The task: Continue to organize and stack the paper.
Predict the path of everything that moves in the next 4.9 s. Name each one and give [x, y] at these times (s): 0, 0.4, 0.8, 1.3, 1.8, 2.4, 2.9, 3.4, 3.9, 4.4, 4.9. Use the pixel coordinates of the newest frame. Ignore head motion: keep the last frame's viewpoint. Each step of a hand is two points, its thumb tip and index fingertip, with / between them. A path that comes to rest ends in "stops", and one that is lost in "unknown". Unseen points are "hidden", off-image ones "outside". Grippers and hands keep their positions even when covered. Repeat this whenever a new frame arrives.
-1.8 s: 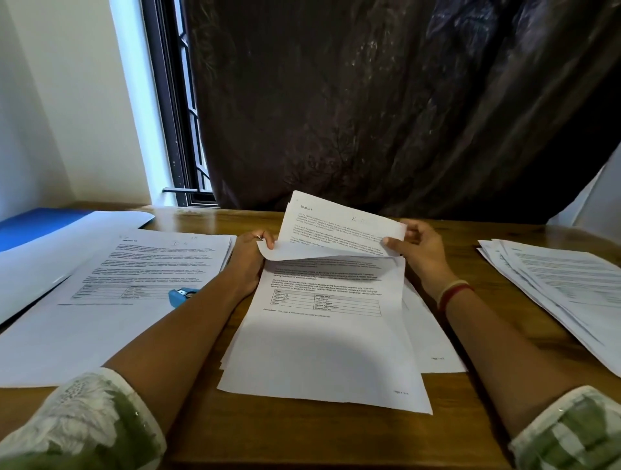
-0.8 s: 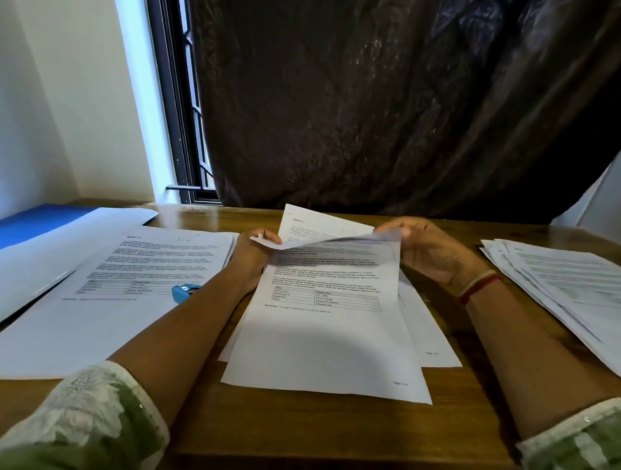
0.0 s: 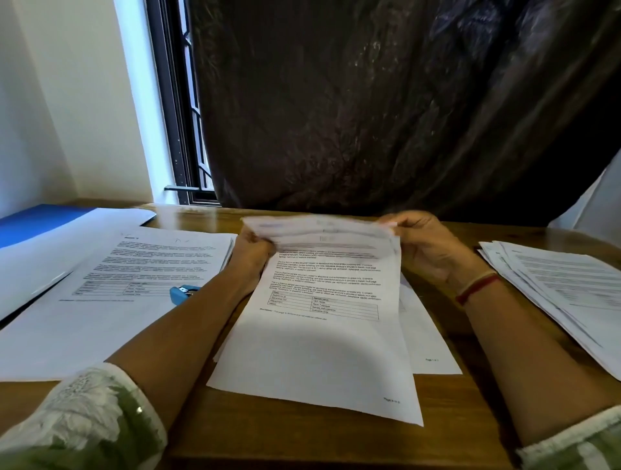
set of printed sheets: [323, 310] [322, 322] [322, 324] [320, 325] [324, 320] [318, 311] [327, 294] [333, 264] [330, 255] [345, 200] [334, 186]
left hand: [279, 241]/[280, 227] [285, 240]/[280, 247] [287, 238]/[292, 244] [290, 249]/[293, 251] [286, 246]/[292, 250] [272, 247]/[279, 235] [274, 247]/[270, 231] [288, 247]/[294, 239] [283, 235]/[283, 228] [304, 189]/[298, 167] [287, 202]/[287, 185]
right hand: [385, 230]/[373, 228] [392, 256]/[409, 247] [377, 265]/[395, 241] [375, 246]/[388, 229] [389, 227]/[399, 215] [375, 221]/[342, 221] [367, 268]/[360, 253] [378, 233]/[375, 225] [367, 251]/[367, 239] [396, 207]/[390, 191] [376, 210]/[393, 184]

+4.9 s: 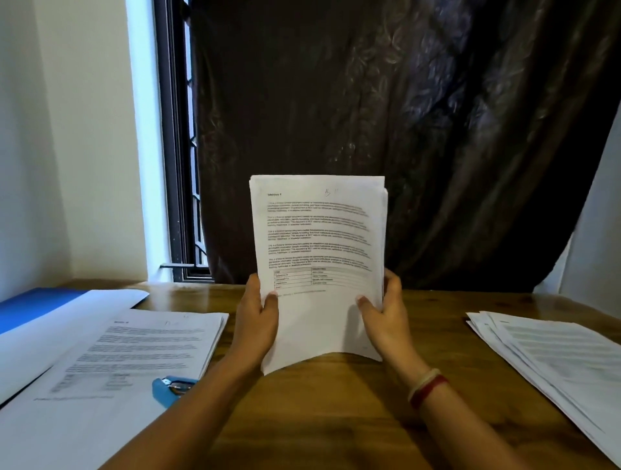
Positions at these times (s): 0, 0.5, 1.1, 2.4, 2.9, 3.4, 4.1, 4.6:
set of printed sheets: [318, 269] [317, 271] [318, 269] [342, 344] [309, 370] [311, 369] [318, 388] [344, 415]
left hand: [275, 286]/[275, 270] [264, 294]/[266, 274] [266, 303]/[268, 281] [296, 334]/[296, 326] [263, 327]/[259, 330] [257, 316]/[272, 321] [272, 328]/[278, 328] [301, 346]/[312, 343]
right hand: [359, 291]/[373, 266] [362, 300]/[362, 279] [358, 312]/[360, 295] [394, 334]/[382, 333] [359, 341]/[351, 330] [353, 333]/[345, 330] [366, 320]/[381, 301] [324, 317]/[324, 330]

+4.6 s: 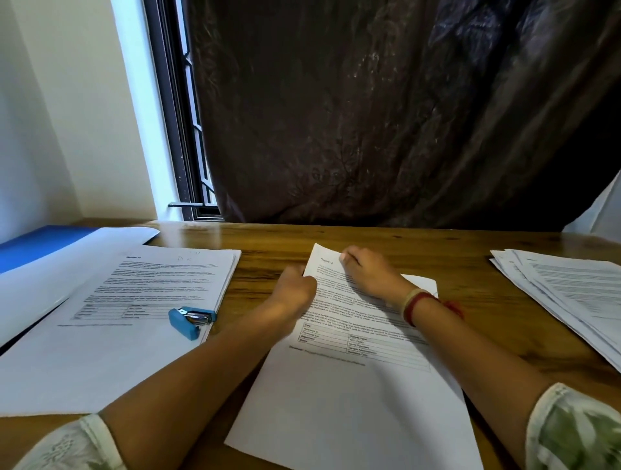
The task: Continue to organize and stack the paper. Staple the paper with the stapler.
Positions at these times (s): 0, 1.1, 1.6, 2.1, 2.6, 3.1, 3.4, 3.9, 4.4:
set of printed sheets: [359, 344] [354, 349] [356, 346] [358, 343] [352, 347] [350, 350] [349, 353] [348, 351] [348, 360]
small blue stapler: [191, 320] [191, 320] [174, 323] [314, 220] [354, 224] [342, 228] [332, 229] [359, 219] [343, 237]
left hand: [316, 280]/[327, 278] [307, 280]/[313, 285] unknown
right hand: [339, 252]/[339, 265] [290, 228]/[290, 214] [169, 336]/[183, 308] [317, 210]/[304, 212] [352, 219]/[361, 215] [336, 221]/[340, 224] [333, 217]/[329, 225] [335, 218]/[350, 213] [322, 251]/[330, 237]

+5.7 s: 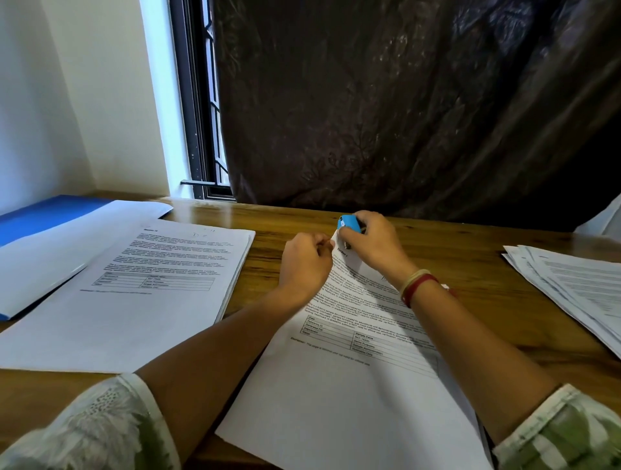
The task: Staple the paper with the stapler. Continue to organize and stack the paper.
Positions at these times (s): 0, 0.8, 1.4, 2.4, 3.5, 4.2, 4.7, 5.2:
set of printed sheets: [357, 342] [360, 347] [360, 349] [358, 354] [359, 350] [277, 303] [171, 288] [172, 289]
small blue stapler: [349, 226] [342, 228] [338, 231] [331, 237] [371, 218] [427, 205] [288, 247] [232, 277]
left hand: [331, 239]/[335, 243] [331, 244]/[334, 247] [330, 245]/[336, 249] [346, 237]/[333, 253] [329, 256]/[336, 262] [245, 205]/[251, 206] [137, 227]/[146, 224] [149, 208]/[143, 193]
right hand: [339, 226]/[344, 225] [337, 223]/[334, 240] [334, 228]/[332, 242] [329, 239]/[332, 247] [374, 208]/[363, 219] [437, 198]/[415, 198] [288, 239]/[281, 246] [226, 282]/[241, 249]

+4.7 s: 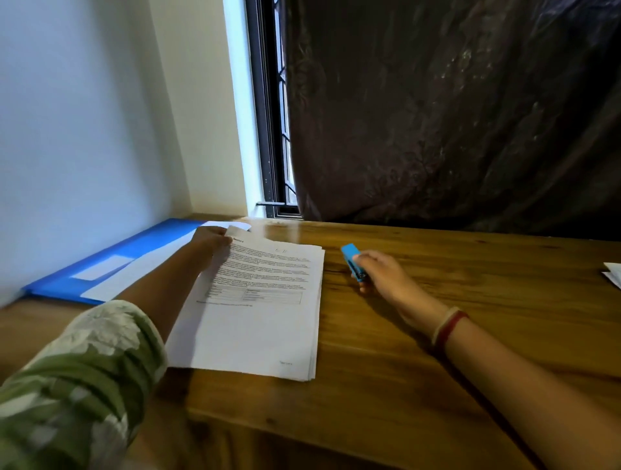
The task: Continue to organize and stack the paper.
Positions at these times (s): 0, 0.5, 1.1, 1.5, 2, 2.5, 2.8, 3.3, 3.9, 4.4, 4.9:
set of printed sheets: [252, 296] [253, 297] [232, 292] stops
small blue stapler: [353, 262] [304, 287] [294, 297] stops
thick stack of printed sheets: [614, 274] [614, 274] [614, 274] [614, 274] outside outside outside outside [450, 303] [423, 296] [426, 293]
left hand: [227, 244]/[233, 241] [235, 228]/[231, 216] [407, 228]/[412, 214] [532, 264]/[523, 244] [597, 284]/[583, 273] outside/[612, 283] outside/[613, 289] [599, 270]/[592, 262] [400, 256]/[391, 244] [373, 253]/[370, 246] [372, 253]/[369, 246]
right hand: [353, 255]/[347, 261] [300, 292]/[311, 263] [463, 244]/[483, 224] [603, 258]/outside outside outside outside outside [576, 277]/[571, 274] [467, 251]/[481, 248] [471, 248]/[488, 247]

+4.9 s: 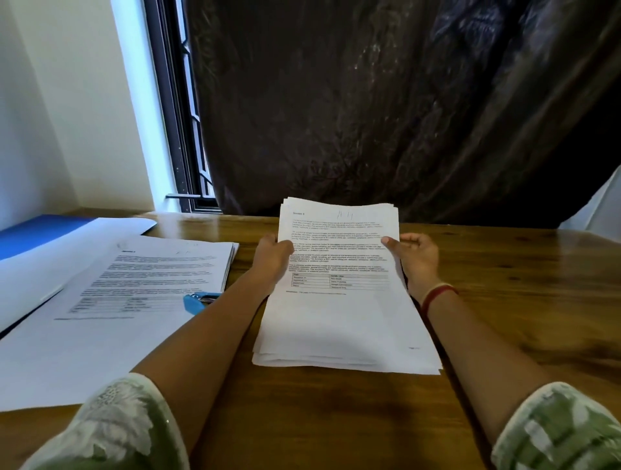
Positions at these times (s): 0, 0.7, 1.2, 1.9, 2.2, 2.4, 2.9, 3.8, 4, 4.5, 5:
single printed sheet: hidden hidden hidden hidden hidden hidden [347, 221] [354, 223] [359, 212] [390, 209] [422, 240]
left hand: [291, 247]/[288, 239] [280, 238]/[270, 227] [278, 240]/[286, 229] [297, 248]/[301, 245] [295, 242]/[297, 242] [295, 246]/[286, 225] [297, 238]/[296, 233] [308, 234]/[311, 222] [304, 239]/[307, 227] [302, 247]/[303, 238] [293, 247]/[293, 236]
right hand: [383, 237]/[398, 236] [391, 235]/[390, 235] [398, 231]/[386, 234] [391, 237]/[378, 234] [388, 238]/[387, 232] [385, 246]/[395, 232] [391, 238]/[394, 237] [394, 236]/[386, 238] [395, 241]/[389, 243] [426, 229]/[415, 230] [464, 216]/[461, 210]

